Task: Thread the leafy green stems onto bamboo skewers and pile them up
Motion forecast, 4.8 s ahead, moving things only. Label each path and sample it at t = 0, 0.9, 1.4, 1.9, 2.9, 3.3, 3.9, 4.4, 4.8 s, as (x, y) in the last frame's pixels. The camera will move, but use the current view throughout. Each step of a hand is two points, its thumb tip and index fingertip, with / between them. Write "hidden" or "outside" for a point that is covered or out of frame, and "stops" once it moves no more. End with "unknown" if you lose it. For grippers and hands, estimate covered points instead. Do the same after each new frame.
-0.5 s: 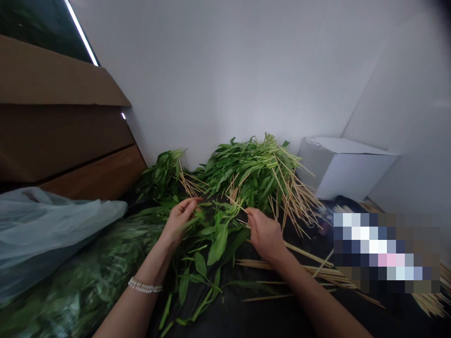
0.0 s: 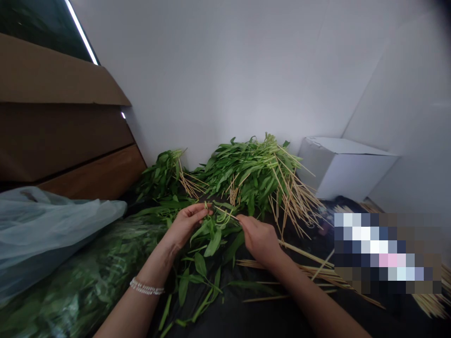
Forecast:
bamboo skewer with leafy greens: (225, 215) (224, 217) (224, 217) (224, 217) (225, 221) (240, 207) (236, 206) stops
leafy green stem: (206, 215) (210, 220) (210, 220) (210, 220) (214, 228) hidden hidden hidden hidden
left hand: (210, 211)/(211, 207) (213, 212)/(214, 212) (213, 212)/(214, 212) (214, 213)/(214, 212) (221, 219)/(220, 218) (198, 210)/(200, 208) (195, 221)/(200, 209) (202, 212)/(205, 207) (208, 221)/(209, 221)
right hand: (244, 224)/(236, 219) (243, 229)/(233, 221) (243, 230)/(233, 221) (243, 229)/(233, 221) (238, 229)/(231, 225) (256, 215)/(250, 210) stops

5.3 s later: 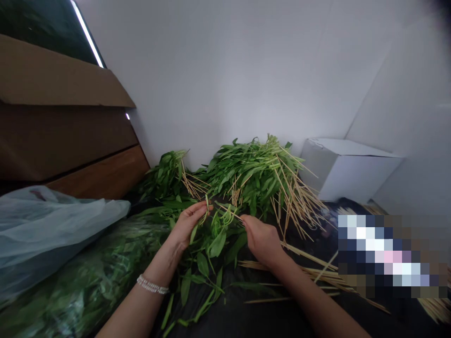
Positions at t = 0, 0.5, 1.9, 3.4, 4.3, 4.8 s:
bamboo skewer with leafy greens: (227, 214) (226, 218) (225, 219) (249, 202) (237, 205) (235, 208)
left hand: (209, 208)/(209, 203) (213, 211)/(212, 209) (216, 212)/(216, 211) (202, 207)/(204, 204) (203, 210)/(207, 207) (205, 196)/(208, 194)
right hand: (246, 224)/(239, 220) (244, 227)/(236, 223) (244, 228)/(236, 223) (266, 210)/(260, 210) (258, 216)/(252, 213) (256, 217)/(249, 214)

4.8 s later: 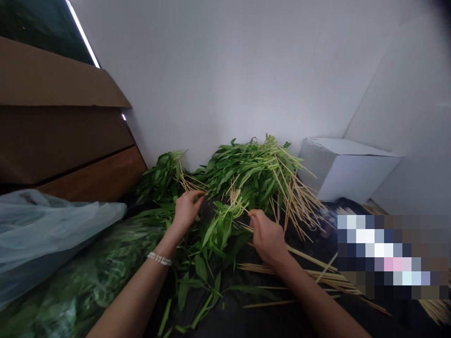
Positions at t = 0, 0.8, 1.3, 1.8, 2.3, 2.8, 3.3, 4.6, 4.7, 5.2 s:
bamboo skewer with leafy greens: (233, 209) (223, 224) (222, 224) (222, 224) (222, 225) (221, 226) (221, 226) (241, 204) (241, 205) (236, 208)
leafy green stem: (202, 208) (206, 232) (207, 234) (207, 234) (208, 235) (208, 235) (209, 236) hidden hidden hidden
left hand: (203, 198)/(206, 195) (211, 217)/(209, 213) (211, 217)/(212, 214) (211, 218)/(212, 214) (213, 219)/(212, 216) (212, 219)/(213, 217) (214, 222)/(214, 220) (190, 240)/(190, 236) (182, 249)/(188, 242) (196, 221)/(197, 217)
right hand: (255, 218)/(248, 216) (241, 231)/(234, 229) (241, 232)/(233, 228) (241, 232)/(233, 227) (240, 234)/(232, 229) (240, 234)/(231, 230) (240, 235)/(232, 231) (262, 214)/(256, 211) (261, 214)/(256, 212) (256, 218)/(251, 215)

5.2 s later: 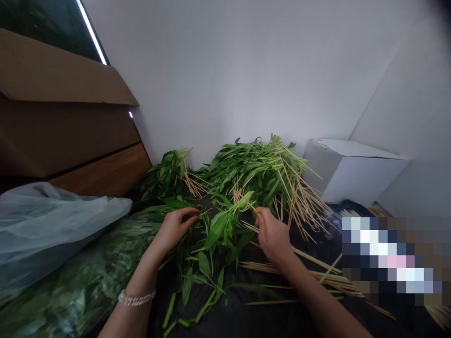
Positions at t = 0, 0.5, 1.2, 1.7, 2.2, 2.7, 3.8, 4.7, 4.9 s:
bamboo skewer with leafy greens: (240, 207) (234, 211) (223, 222) (223, 223) (223, 223) (224, 224) (224, 225) (245, 202) (246, 202)
leafy green stem: (201, 217) (202, 211) (209, 221) (212, 223) (212, 224) (213, 226) (214, 227) hidden hidden
left hand: (200, 218)/(201, 215) (198, 208)/(199, 204) (208, 213)/(207, 208) (214, 218)/(212, 213) (214, 218)/(213, 214) (217, 219)/(215, 217) (218, 221)/(216, 220) (182, 204)/(181, 210) (189, 226)/(183, 230)
right hand: (260, 216)/(254, 213) (253, 221)/(247, 220) (243, 230)/(237, 231) (242, 231)/(236, 232) (243, 232)/(237, 232) (243, 234)/(238, 234) (241, 234)/(237, 236) (267, 212)/(261, 209) (268, 212)/(262, 209)

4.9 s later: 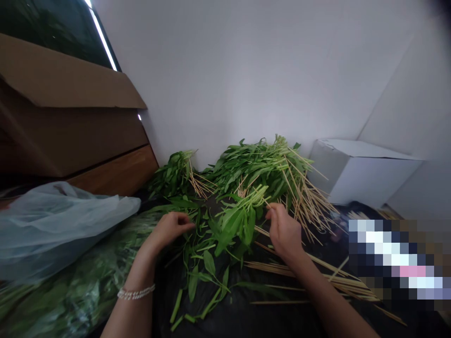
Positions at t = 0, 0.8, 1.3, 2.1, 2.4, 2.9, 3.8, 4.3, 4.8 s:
bamboo skewer with leafy greens: (251, 202) (234, 215) (226, 223) (226, 222) (226, 222) (227, 222) (226, 224) (226, 224) (206, 202)
leafy green stem: hidden (197, 237) (206, 232) (210, 230) (211, 230) (214, 229) (215, 231) hidden hidden
left hand: (195, 224)/(189, 228) (210, 212)/(208, 204) (216, 213)/(216, 212) (217, 216)/(218, 214) (218, 216)/(219, 214) (222, 218)/(221, 215) (221, 219)/(221, 220) (228, 225)/(226, 210) (208, 209)/(205, 205)
right hand: (273, 212)/(267, 209) (254, 225)/(247, 225) (247, 232)/(238, 229) (247, 232)/(239, 227) (247, 232)/(239, 227) (247, 232)/(238, 228) (246, 234)/(237, 229) (246, 234)/(236, 229) (254, 222)/(247, 221)

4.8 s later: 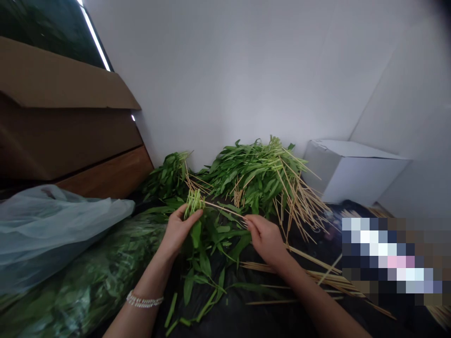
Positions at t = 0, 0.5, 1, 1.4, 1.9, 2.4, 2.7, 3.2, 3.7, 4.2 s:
bamboo skewer with leafy greens: (200, 204) (234, 168) (215, 170) (176, 153) (180, 158) stops
bare bamboo skewer: hidden hidden hidden hidden hidden hidden (254, 226) (253, 228) (237, 212) (235, 215)
leafy green stem: hidden hidden hidden hidden hidden hidden hidden (214, 239) (210, 211) (215, 215)
left hand: (203, 211)/(200, 206) (213, 216)/(215, 211) (248, 211)/(251, 212) (198, 169)/(199, 173) (188, 176)/(187, 178) (202, 186)/(201, 185) (204, 201)/(203, 203) (216, 215)/(212, 215) (213, 207)/(214, 198) (218, 209)/(218, 203)
right hand: (249, 223)/(242, 221) (260, 216)/(254, 210) (249, 224)/(241, 224) (245, 225)/(241, 216) (247, 223)/(242, 214) (270, 208)/(265, 210) (264, 225)/(263, 228) (265, 228)/(263, 229) (251, 224)/(242, 219) (248, 225)/(240, 214)

